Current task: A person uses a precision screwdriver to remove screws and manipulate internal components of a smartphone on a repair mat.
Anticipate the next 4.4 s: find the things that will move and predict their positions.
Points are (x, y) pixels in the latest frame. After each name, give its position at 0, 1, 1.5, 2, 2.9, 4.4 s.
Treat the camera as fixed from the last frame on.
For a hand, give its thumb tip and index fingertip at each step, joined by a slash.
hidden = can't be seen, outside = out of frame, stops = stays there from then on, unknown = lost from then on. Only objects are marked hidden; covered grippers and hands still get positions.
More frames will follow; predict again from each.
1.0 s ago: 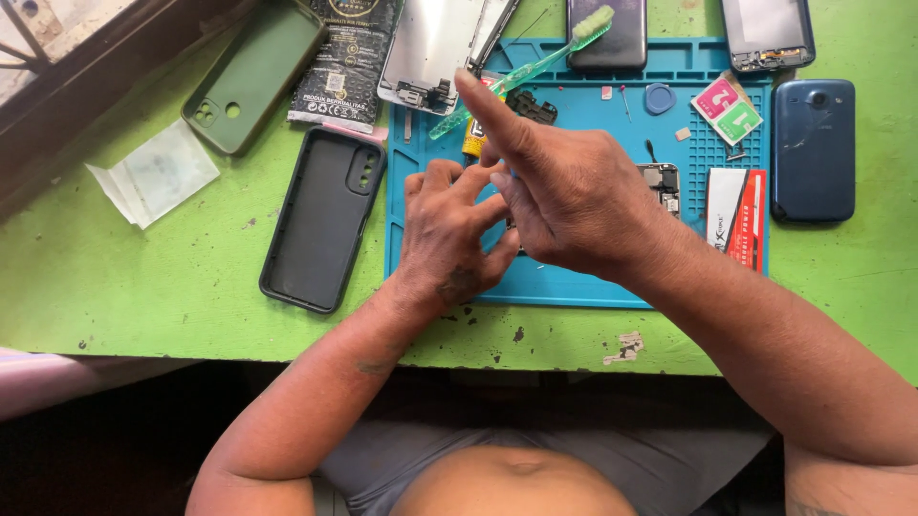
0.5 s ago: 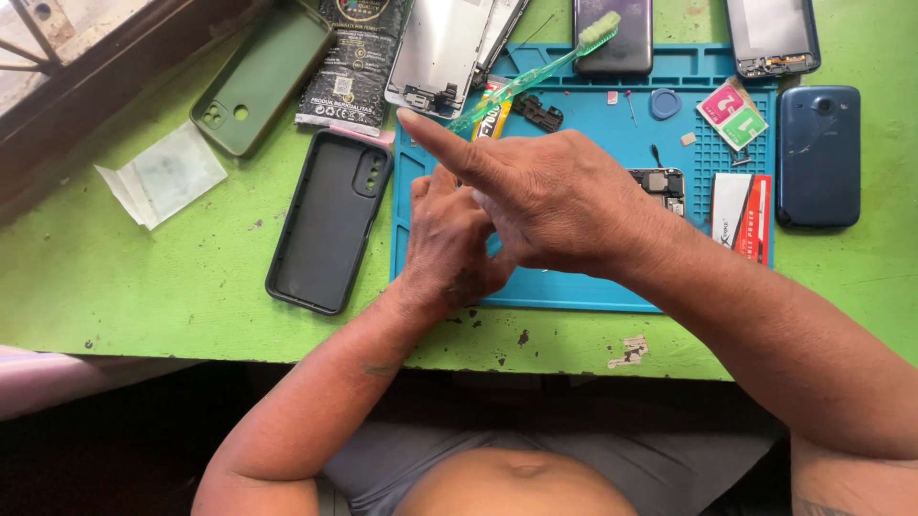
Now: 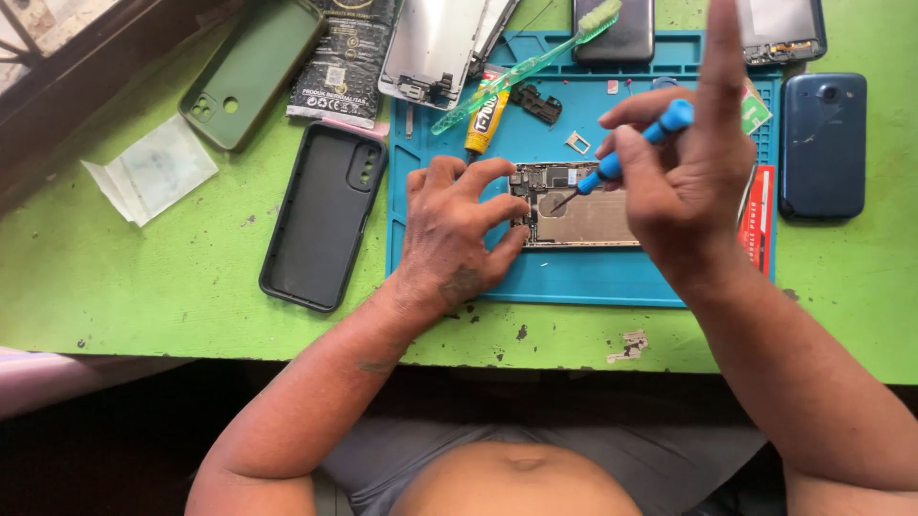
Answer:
blue precision screwdriver: (621, 159) (622, 185) (623, 184) (621, 182) (661, 177) (691, 120)
right hand: (626, 127)/(729, 14) (649, 160)/(736, 87) (651, 156)/(736, 87) (648, 155)/(729, 86) (698, 153)/(816, 73) (683, 115)/(682, 92)

